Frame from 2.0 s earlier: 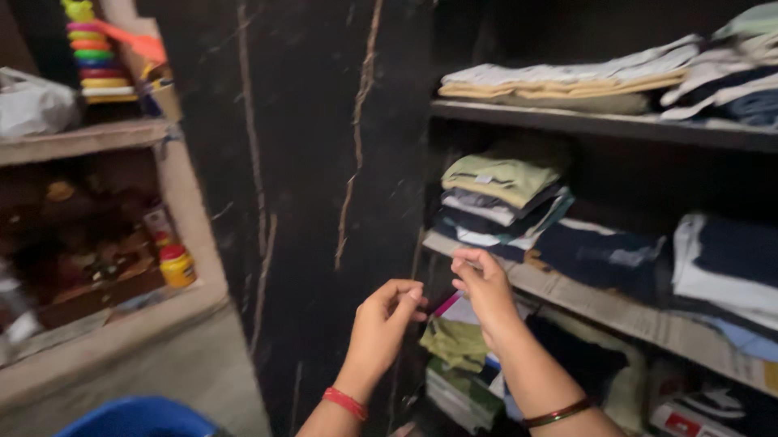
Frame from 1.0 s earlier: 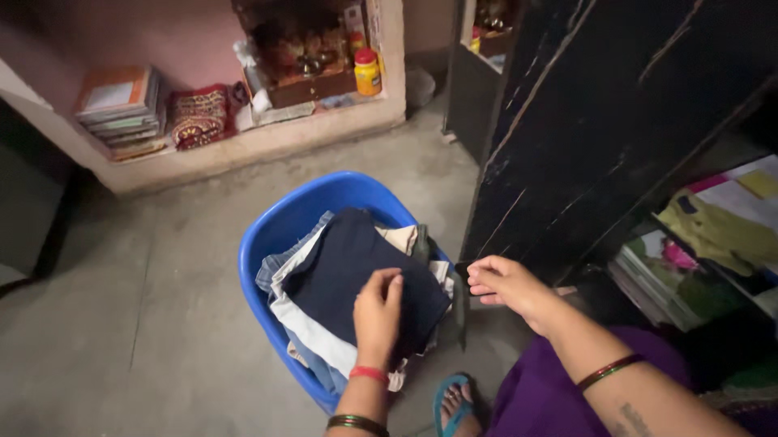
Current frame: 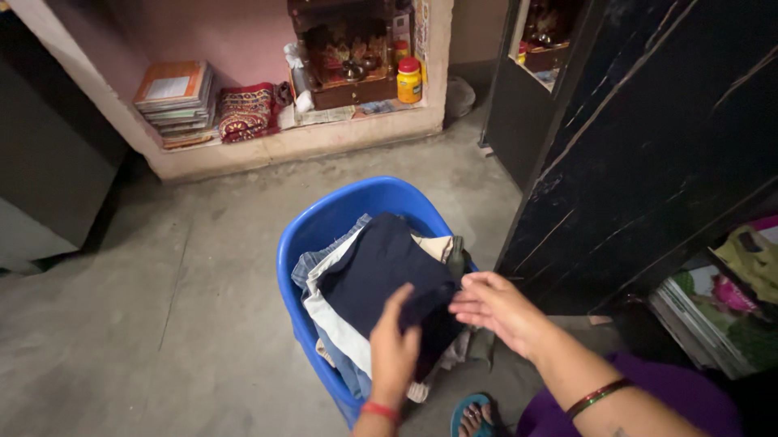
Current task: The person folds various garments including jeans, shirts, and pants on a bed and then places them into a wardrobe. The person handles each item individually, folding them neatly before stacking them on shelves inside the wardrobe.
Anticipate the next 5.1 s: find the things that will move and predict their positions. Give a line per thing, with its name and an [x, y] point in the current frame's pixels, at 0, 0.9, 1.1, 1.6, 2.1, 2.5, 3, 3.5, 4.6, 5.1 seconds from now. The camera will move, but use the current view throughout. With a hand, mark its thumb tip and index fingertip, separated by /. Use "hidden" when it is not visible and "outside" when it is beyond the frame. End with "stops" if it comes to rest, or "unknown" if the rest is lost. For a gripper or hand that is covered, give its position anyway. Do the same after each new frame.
folded navy garment: [389, 285] [400, 295] [453, 287] [544, 258] [540, 267] [558, 244] [566, 239] [564, 230] [410, 202] [386, 279]
left hand: [417, 325]/[411, 287] [408, 317]/[403, 282] [437, 296]/[426, 265] [561, 289]/[546, 216] [498, 220]/[529, 208] [574, 252]/[557, 208] [564, 232]/[569, 207] [582, 245]/[569, 202] [413, 226]/[400, 188] [357, 268]/[361, 251]
right hand: [470, 282]/[466, 283] [453, 308]/[449, 299] [474, 270]/[472, 264] [589, 188]/[538, 218] [570, 222]/[556, 207] [575, 216]/[567, 199] [586, 219]/[590, 183] [626, 181]/[598, 156] [430, 220]/[431, 180] [454, 306]/[450, 271]

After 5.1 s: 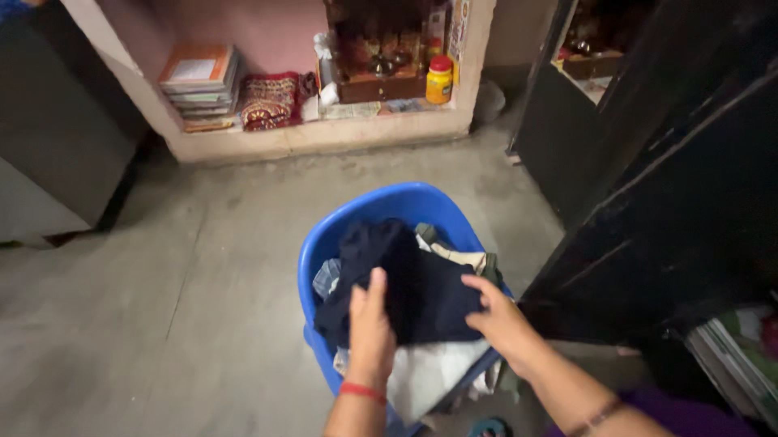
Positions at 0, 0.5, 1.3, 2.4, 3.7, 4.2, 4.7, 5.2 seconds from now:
folded navy garment: [401, 289] [395, 286] [391, 287] [388, 300] [515, 263] [499, 290] [417, 329] [396, 319]
left hand: [375, 277]/[378, 259] [357, 262]/[360, 244] [368, 264]/[370, 242] [442, 296]/[437, 274] [552, 299]/[504, 196] [462, 244]/[474, 220] [358, 302]/[334, 283] [469, 334]/[479, 297]
right hand: [470, 322]/[467, 284] [465, 313]/[427, 298] [436, 310]/[418, 282] [449, 307]/[453, 283] [538, 217]/[542, 156] [576, 196]/[557, 190] [514, 312]/[507, 312] [494, 331]/[492, 319]

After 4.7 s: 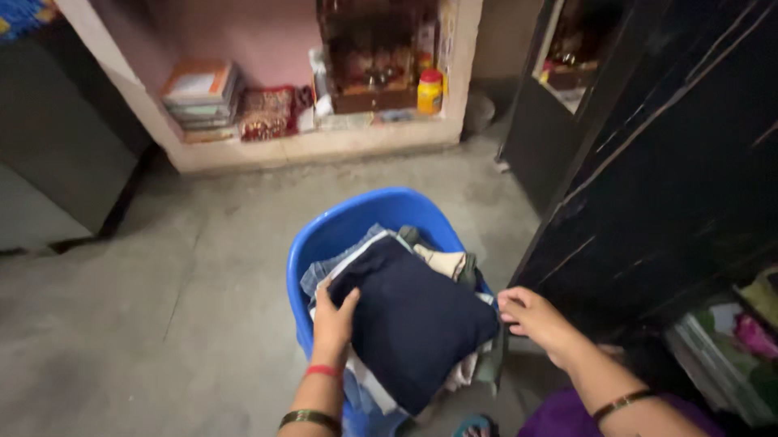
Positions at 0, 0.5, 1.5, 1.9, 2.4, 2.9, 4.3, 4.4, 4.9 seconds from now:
folded navy garment: [411, 318] [390, 307] [408, 337] [408, 337] [419, 338] [410, 327] [407, 333] [407, 333] [431, 325]
left hand: [356, 293]/[334, 275] [457, 320]/[466, 287] [446, 304]/[452, 290] [446, 304]/[455, 292] [414, 295]/[397, 260] [397, 293]/[387, 260] [361, 297]/[356, 270] [361, 300]/[357, 274] [420, 285]/[423, 256]
right hand: [502, 302]/[496, 303] [482, 319]/[481, 308] [463, 332]/[483, 297] [456, 336]/[453, 317] [463, 320]/[470, 331] [467, 327]/[478, 307] [462, 323]/[466, 307] [462, 321]/[466, 303] [460, 314]/[465, 236]

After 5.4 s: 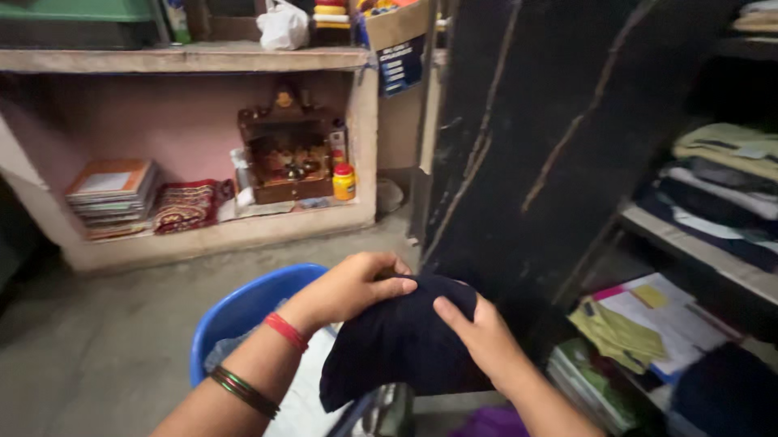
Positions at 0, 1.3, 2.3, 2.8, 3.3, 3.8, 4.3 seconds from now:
folded navy garment: [404, 340] [557, 287] [682, 275] outside [756, 178] [758, 175] [734, 180]
left hand: [411, 288]/[406, 282] [513, 269]/[564, 269] [568, 223]/[644, 223] [672, 134]/[710, 150] [707, 164]/[664, 147] [750, 154]/[695, 113] [734, 151]/[697, 151]
right hand: [437, 307]/[440, 283] [589, 315]/[565, 270] outside/[715, 201] outside outside outside outside/[769, 160]

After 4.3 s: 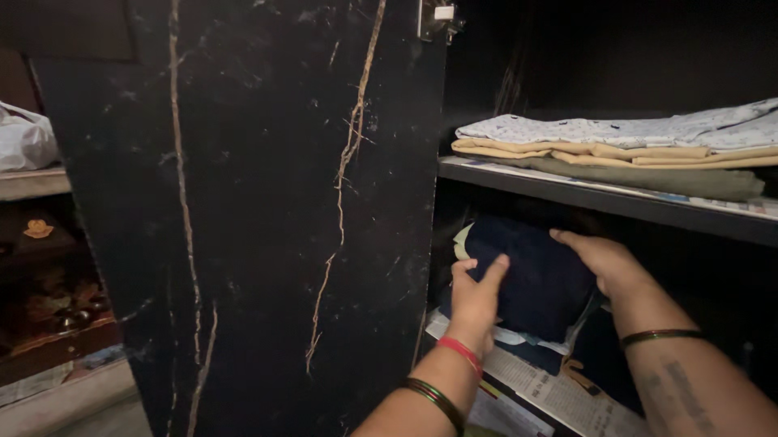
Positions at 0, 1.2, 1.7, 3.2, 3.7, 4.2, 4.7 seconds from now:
folded navy garment: [529, 277] [556, 291] [575, 248] [561, 247] stops
left hand: [506, 262]/[481, 260] [545, 248]/[546, 227] [537, 215]/[538, 201] [537, 294]/[537, 250] [545, 372]/[540, 358] [405, 430]/[404, 408] outside
right hand: [554, 235]/[553, 246] [585, 252]/[599, 236] [630, 223]/[636, 198] [569, 277]/[576, 253] [566, 288]/[576, 257] [478, 346]/[481, 321] outside

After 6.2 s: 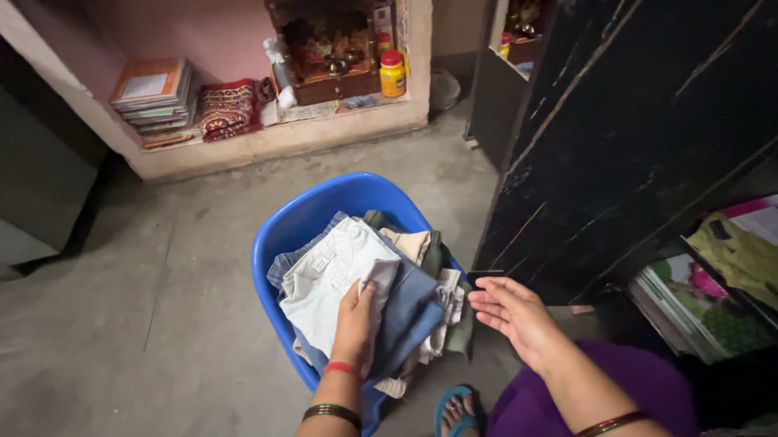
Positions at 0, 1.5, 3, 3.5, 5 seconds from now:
folded white buttoned shirt bundle: [337, 279] [284, 283] [367, 261] stops
folded blue jeans: [407, 318] [365, 342] [591, 313] [635, 299] outside
left hand: [373, 288]/[379, 277] [277, 282]/[282, 265] [522, 264]/[517, 195] [691, 218]/[697, 194] outside
right hand: [492, 285]/[479, 284] [395, 320]/[393, 311] [582, 253]/[576, 238] [734, 162]/outside outside

